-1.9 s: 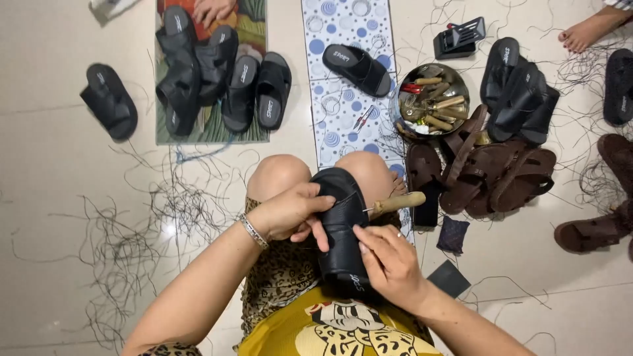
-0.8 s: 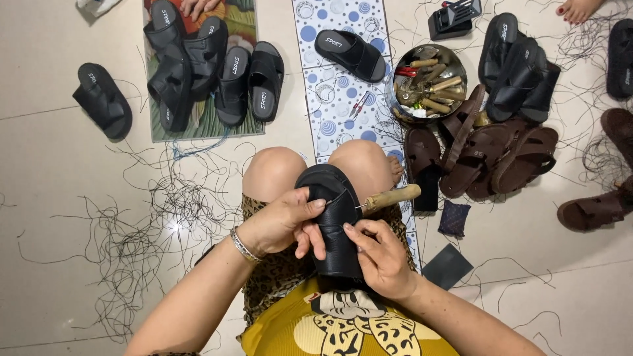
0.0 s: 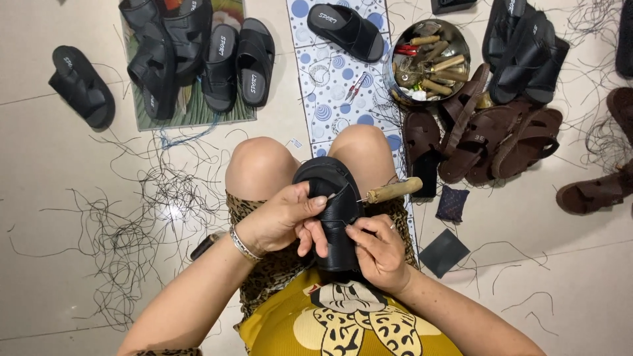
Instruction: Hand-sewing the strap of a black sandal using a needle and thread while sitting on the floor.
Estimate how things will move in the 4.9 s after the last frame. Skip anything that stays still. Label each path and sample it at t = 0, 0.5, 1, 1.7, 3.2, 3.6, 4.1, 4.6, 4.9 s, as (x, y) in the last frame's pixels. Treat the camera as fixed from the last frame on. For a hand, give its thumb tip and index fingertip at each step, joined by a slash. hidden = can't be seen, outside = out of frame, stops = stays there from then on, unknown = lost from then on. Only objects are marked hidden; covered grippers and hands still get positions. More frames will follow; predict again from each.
black slide sandal: (334, 218) (328, 218) (332, 217) (337, 227) (335, 219) (332, 234) (338, 236) (331, 252) (326, 245)
wooden-handled sewing awl: (392, 191) (392, 191) (392, 191) (352, 212) (398, 241) hidden hidden hidden (389, 254)
black sewing thread: (338, 192) (329, 188) (228, 198) hidden (367, 200) (366, 206) (364, 217) (385, 239) (358, 247)
left hand: (322, 202)/(326, 212) (304, 185)/(302, 177) (73, 190)/(58, 192) (305, 209)/(308, 207) (313, 204)/(308, 205) (295, 200)/(299, 193) (249, 170)/(246, 166) (278, 214)/(278, 215) (268, 221)/(270, 236)
right hand: (357, 240)/(347, 230) (349, 239)/(337, 227) (466, 204)/(454, 197) (361, 217)/(354, 207) (386, 208)/(381, 212) (385, 224)/(377, 212) (410, 206)/(408, 203) (578, 189)/(587, 171) (378, 257)/(368, 251)

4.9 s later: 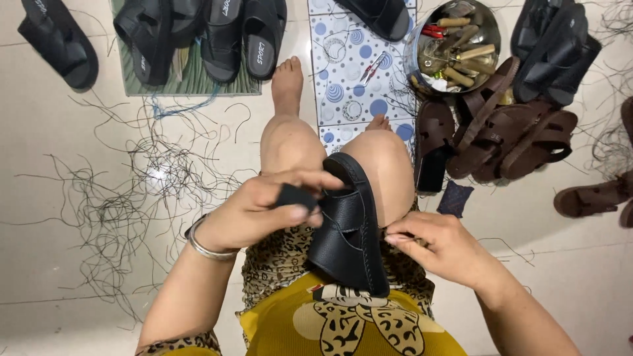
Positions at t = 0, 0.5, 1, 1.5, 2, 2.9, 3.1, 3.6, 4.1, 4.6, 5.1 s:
black slide sandal: (348, 224) (342, 228) (342, 228) (346, 241) (347, 240) (351, 228) (351, 231) (349, 240) (352, 245) (346, 230) (382, 287)
wooden-handled sewing awl: (413, 238) (412, 236) (410, 233) (408, 230) (406, 230) hidden hidden (412, 248) (426, 246) (439, 243) hidden
black sewing thread: (386, 231) (287, 198) (394, 202) (394, 202) (394, 202) (347, 236) (344, 214) (356, 255) (395, 224) (398, 204) (282, 174)
left hand: (301, 206)/(300, 219) (221, 150)/(234, 164) (293, 184)/(291, 166) (347, 202)/(345, 192) (347, 195)/(341, 188) (316, 221)/(305, 220) (308, 221)/(289, 224) (338, 220)/(342, 214) (340, 220)/(336, 218) (338, 181)/(338, 157) (425, 230)/(415, 213)
right hand: (396, 237)/(387, 230) (394, 213)/(390, 227) (415, 235)/(398, 210) (411, 246)/(375, 224) (412, 245)/(377, 211) (395, 234)/(387, 219) (399, 237)/(389, 218) (390, 241)/(388, 230) (442, 249)/(412, 227) (434, 216)/(428, 223) (462, 257)/(457, 258)

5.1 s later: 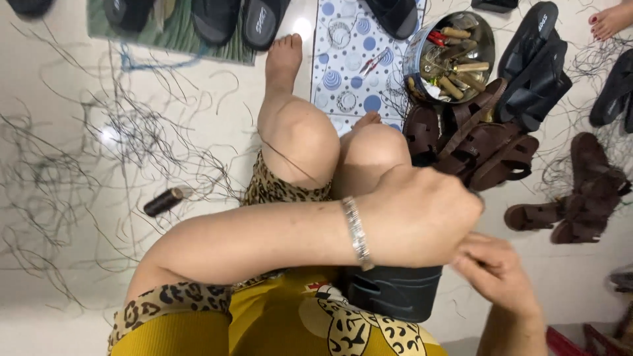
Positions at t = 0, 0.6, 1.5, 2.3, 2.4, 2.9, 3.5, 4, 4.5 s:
black slide sandal: (394, 287) (389, 299) (397, 222) (379, 227) (374, 238) (374, 238) (374, 238) (374, 238) (386, 232)
black sewing thread: (292, 163) (292, 163) hidden (341, 191) (329, 183) (318, 192) (308, 185) (318, 172) (318, 172)
left hand: (453, 237)/(441, 220) (471, 249)/(469, 241) (316, 198)/(314, 195) (289, 187)/(311, 201) (276, 167)/(300, 188) (273, 128)/(297, 156) (118, 49)/(141, 85) (302, 193)/(261, 135) (385, 237)/(408, 195)
right hand: (458, 260)/(454, 261) (455, 227)/(456, 234) (540, 199)/(541, 198) (356, 267)/(382, 218) (403, 249)/(412, 220) (542, 207)/(553, 197) (411, 238)/(403, 251) (440, 234)/(440, 205) (418, 250)/(394, 221)

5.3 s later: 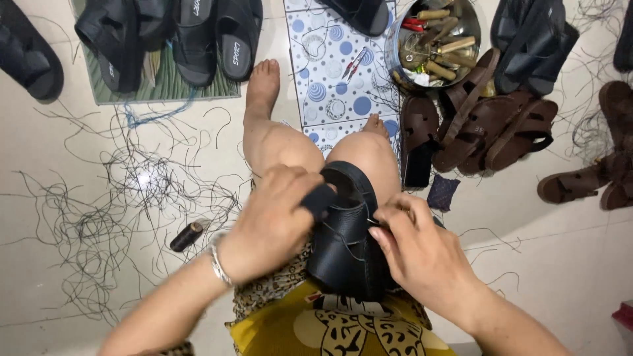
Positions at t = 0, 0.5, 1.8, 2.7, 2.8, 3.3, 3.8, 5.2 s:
black slide sandal: (347, 232) (348, 228) (346, 233) (337, 234) (342, 233) (336, 232) (336, 232) (333, 239)
wooden-handled sewing awl: (386, 222) (388, 235) hidden hidden hidden hidden hidden (381, 225)
black sewing thread: (346, 210) (346, 216) (384, 223) (332, 194) (325, 190) (288, 168) (289, 192) (332, 243)
left hand: (323, 219)/(326, 202) (317, 226)/(293, 223) (311, 198)/(328, 165) (286, 196)/(291, 180) (307, 200)/(303, 190) (251, 162)/(261, 197) (261, 173)/(255, 154) (342, 207)/(339, 185)
right hand: (378, 227)/(383, 209) (383, 248)/(389, 223) (402, 230)/(394, 228) (572, 174)/(559, 168) (478, 200)/(469, 175) (414, 226)/(393, 254) (436, 225)/(428, 193) (382, 232)/(382, 216)

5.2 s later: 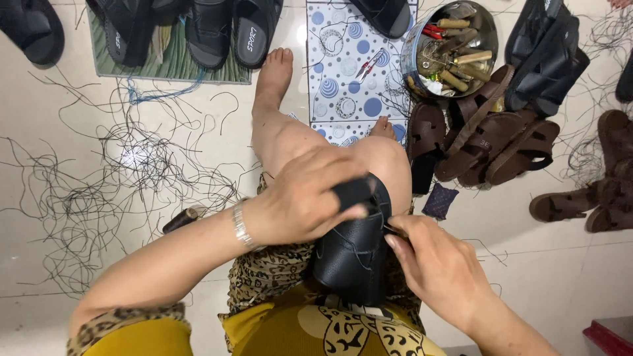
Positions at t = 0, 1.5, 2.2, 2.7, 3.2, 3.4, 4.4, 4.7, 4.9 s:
wooden-handled sewing awl: (396, 230) (443, 242) (435, 243) (430, 244) (417, 231) (413, 227) (395, 228) (394, 234) hidden
black sewing thread: (351, 245) (394, 234) (283, 166) (307, 183) (299, 175) (299, 175) (374, 218) (361, 260) (367, 257)
left hand: (363, 210)/(362, 188) (332, 215)/(330, 204) (245, 135)/(251, 138) (185, 84)/(228, 112) (274, 182)/(246, 161) (351, 249)/(332, 219) (340, 243)/(341, 236) (342, 217)/(340, 214) (346, 213)/(339, 212)
right hand: (395, 238)/(398, 221) (420, 242)/(410, 244) (629, 178)/(610, 186) (400, 241)/(396, 246) (446, 219)/(445, 182) (413, 248)/(388, 221) (396, 237)/(400, 216) (394, 241)/(398, 221) (460, 263)/(451, 228)

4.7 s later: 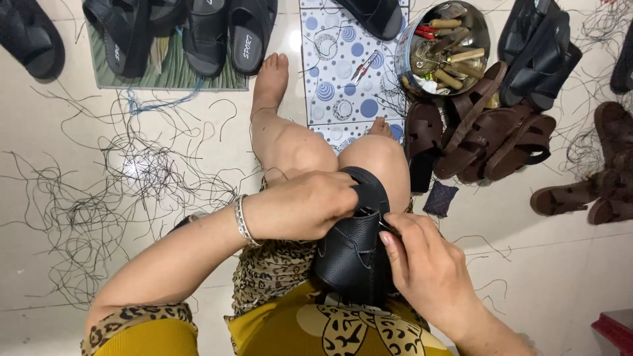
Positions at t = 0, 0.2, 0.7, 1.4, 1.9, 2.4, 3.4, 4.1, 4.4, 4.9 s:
black slide sandal: (353, 240) (354, 240) (359, 232) (349, 229) (345, 229) (345, 229) (346, 240) stops
wooden-handled sewing awl: (390, 227) hidden hidden hidden (428, 230) (421, 227) (411, 223) (442, 235) (455, 240) (477, 249)
black sewing thread: (358, 253) (364, 251) (398, 211) (352, 200) (306, 189) (293, 178) (399, 192) (359, 228) (397, 213) (406, 221)
left hand: (338, 212)/(335, 209) (342, 208)/(335, 207) (316, 188)/(321, 177) (322, 190)/(313, 189) (272, 137)/(280, 159) (257, 164)/(251, 140) (355, 197)/(347, 193) (331, 244)/(331, 237) (344, 220)/(332, 218) (340, 202)/(343, 196)
right hand: (390, 235)/(393, 214) (458, 254)/(447, 220) (418, 223)/(408, 211) (479, 202)/(480, 172) (405, 221)/(403, 237) (450, 215)/(444, 183) (416, 244)/(384, 213) (398, 234)/(390, 217) (391, 237)/(388, 227) (450, 258)/(437, 220)

